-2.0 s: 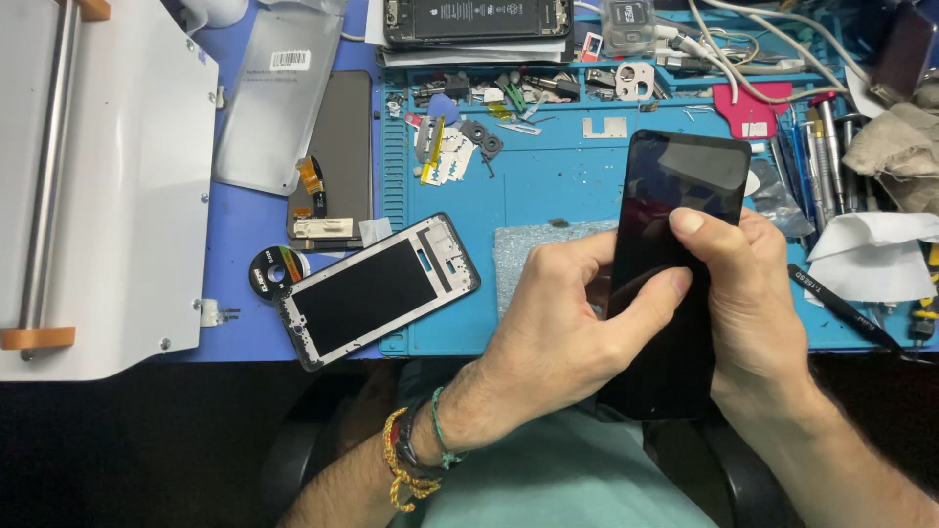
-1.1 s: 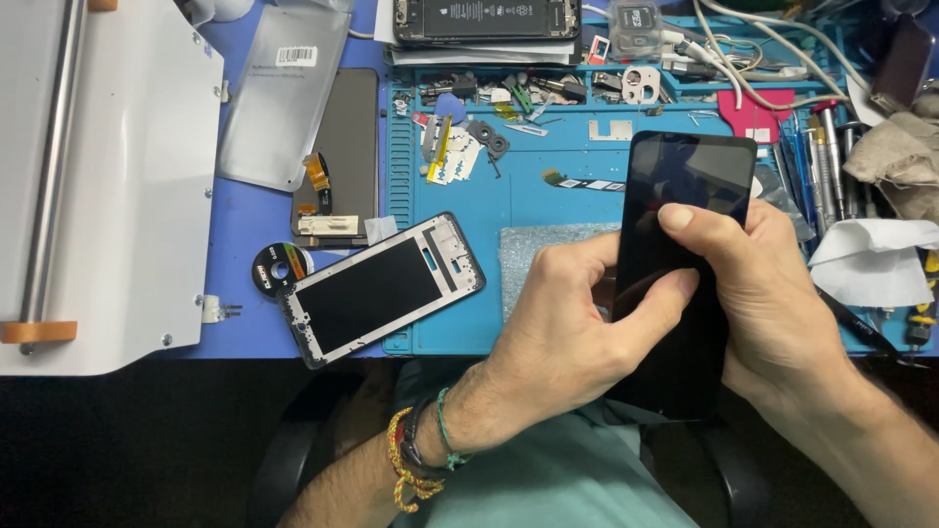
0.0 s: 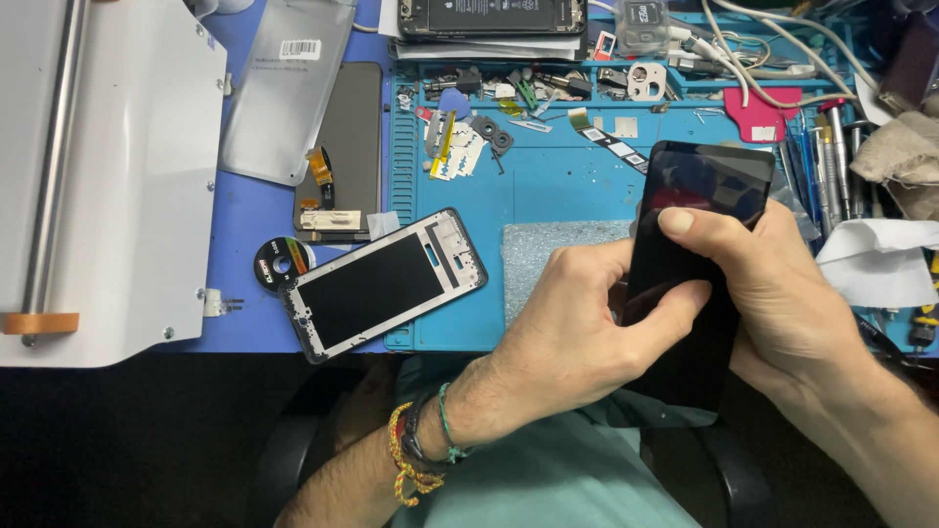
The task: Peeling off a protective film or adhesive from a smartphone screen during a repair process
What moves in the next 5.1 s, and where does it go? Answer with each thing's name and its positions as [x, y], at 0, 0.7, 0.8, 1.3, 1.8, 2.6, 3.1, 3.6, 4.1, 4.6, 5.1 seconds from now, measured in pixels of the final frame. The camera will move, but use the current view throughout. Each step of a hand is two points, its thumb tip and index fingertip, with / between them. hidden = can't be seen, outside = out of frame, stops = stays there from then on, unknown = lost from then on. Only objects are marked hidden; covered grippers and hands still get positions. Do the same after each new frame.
black smartphone display panel: [688, 276] [669, 258] [683, 257] [686, 272] [690, 278] [697, 270] [692, 266] stops
left hand: [697, 287]/[655, 319] [682, 249]/[661, 269] [689, 246]/[690, 233] [649, 199]/[645, 201] [659, 206]/[656, 212] [664, 198]/[659, 193] [657, 195]/[653, 194] [644, 190]/[635, 187] [631, 187]/[625, 187] [627, 187]/[622, 193] [603, 181]/[613, 195]
right hand: [670, 216]/[675, 221] [698, 249]/[684, 226] [715, 246]/[699, 226] [716, 259]/[699, 254] [718, 274]/[718, 279] [727, 269]/[725, 281] [726, 267]/[714, 269] [720, 263]/[714, 274] [718, 262]/[717, 285] [712, 263]/[707, 270] [720, 256]/[685, 243]

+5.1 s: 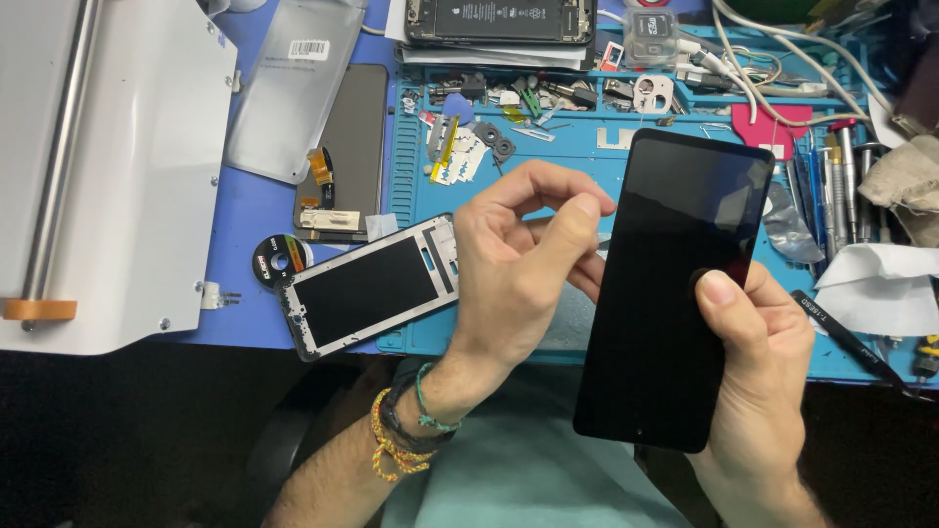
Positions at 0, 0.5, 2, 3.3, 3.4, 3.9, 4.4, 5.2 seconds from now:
black smartphone display panel: [673, 287] [670, 287] [661, 286] [850, 248] [866, 249] [677, 319] [622, 314] [614, 316]
left hand: [593, 198]/[603, 212] [618, 211]/[613, 218] [605, 206]/[606, 204] [808, 129]/[788, 144] [827, 125]/[805, 147] [628, 242]/[619, 247] [576, 238]/[574, 243] [570, 243]/[566, 247]
right hand: [708, 279]/[675, 263] [706, 281]/[684, 267] [693, 283]/[692, 302] [909, 241]/[830, 128] [904, 245]/[829, 142] [713, 305]/[724, 335] [654, 296]/[670, 328] [642, 301]/[663, 336]

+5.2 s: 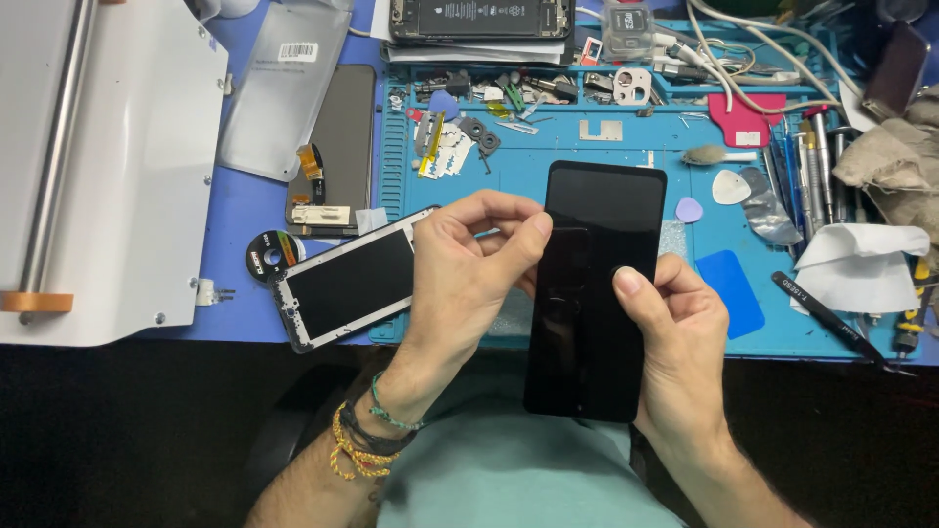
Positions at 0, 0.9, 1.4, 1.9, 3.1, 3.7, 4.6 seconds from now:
left hand: [549, 219]/[547, 225] [557, 220]/[559, 221] [560, 213]/[563, 212] [557, 213]/[558, 215] [566, 219]/[564, 224] [576, 222]/[572, 227] [581, 224]/[573, 238]
right hand: [621, 274]/[644, 308] [634, 277]/[655, 307] [639, 276]/[660, 306] [638, 278]/[657, 305] [639, 282]/[654, 301] [641, 285]/[660, 309] [634, 279]/[647, 300]

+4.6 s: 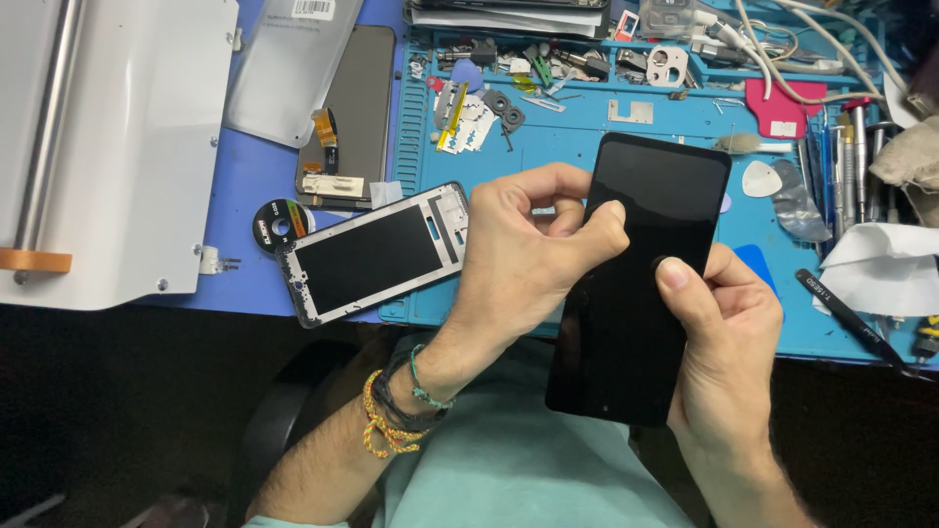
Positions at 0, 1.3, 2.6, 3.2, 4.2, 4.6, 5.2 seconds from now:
black smartphone display panel: [638, 277] [669, 272] [683, 287] [687, 288] [671, 284] stops
left hand: [618, 206]/[609, 221] [650, 251]/[646, 256] [659, 266]/[658, 270] [657, 266]/[654, 270] [638, 257]/[630, 265] [634, 255]/[629, 263] [630, 256]/[623, 267]
right hand: [668, 267]/[679, 291] [692, 244]/[655, 236] [692, 229]/[670, 220] [704, 230]/[682, 226] [707, 230]/[715, 255] [714, 225]/[689, 224] [723, 225]/[679, 200]

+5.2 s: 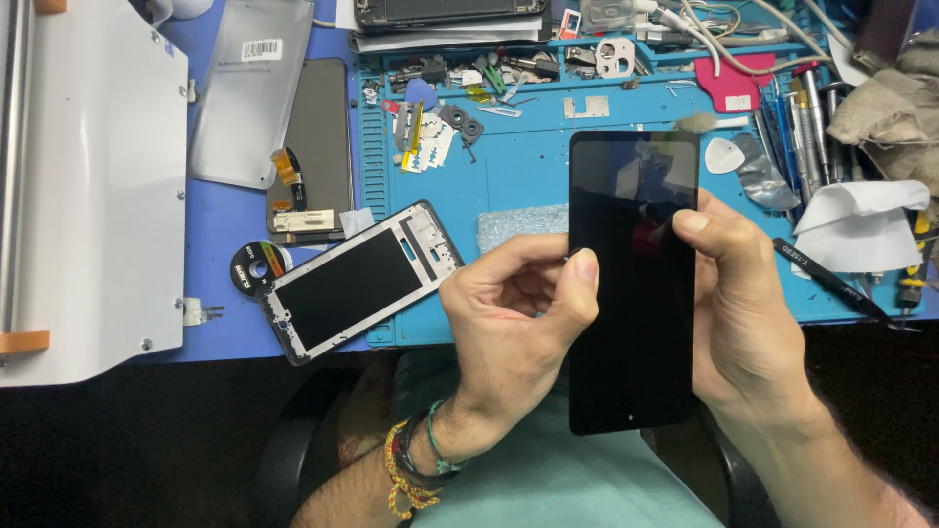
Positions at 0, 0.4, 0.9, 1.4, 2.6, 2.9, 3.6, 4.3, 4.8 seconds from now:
right hand: [676, 215]/[635, 195] [687, 215]/[650, 207] [692, 212]/[671, 212] [701, 208]/[671, 216] [710, 204]/[693, 205] [711, 204]/[697, 210] [715, 203]/[706, 207] [701, 209]/[695, 209] [702, 211]/[696, 207]

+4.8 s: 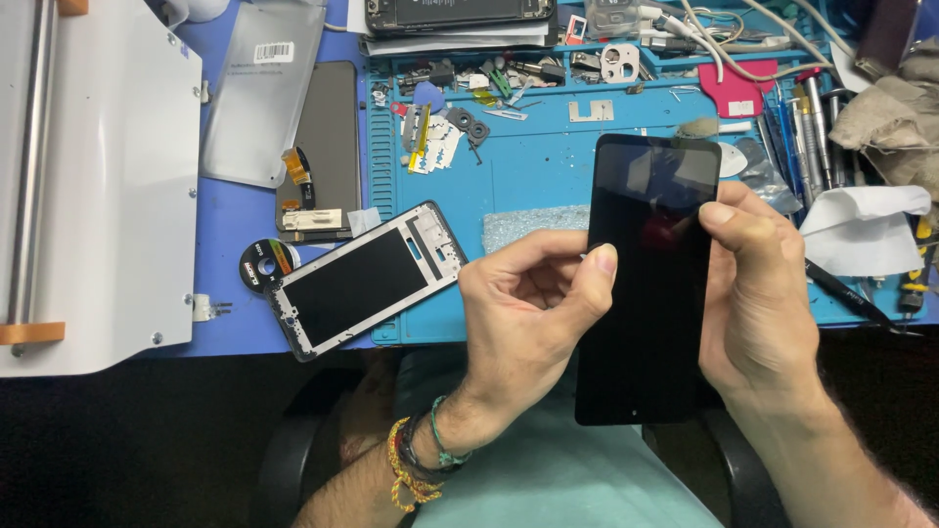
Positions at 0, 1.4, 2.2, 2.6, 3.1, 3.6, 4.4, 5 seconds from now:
black smartphone display panel: [648, 279] [656, 286] [657, 288] [660, 288] [661, 290] [662, 293] [641, 280] [629, 275]
left hand: [611, 257]/[609, 271] [620, 263]/[615, 282] [626, 267]/[623, 282] [627, 267]/[621, 286] [628, 268]/[621, 288] [629, 270]/[621, 289] [598, 227]/[596, 233] [628, 208]/[634, 206]
right hand: [705, 211]/[699, 208] [679, 213]/[657, 204] [672, 214]/[657, 218] [672, 215]/[654, 216] [667, 221]/[627, 189] [663, 223]/[627, 192] [671, 243]/[652, 203] [658, 242]/[659, 231]

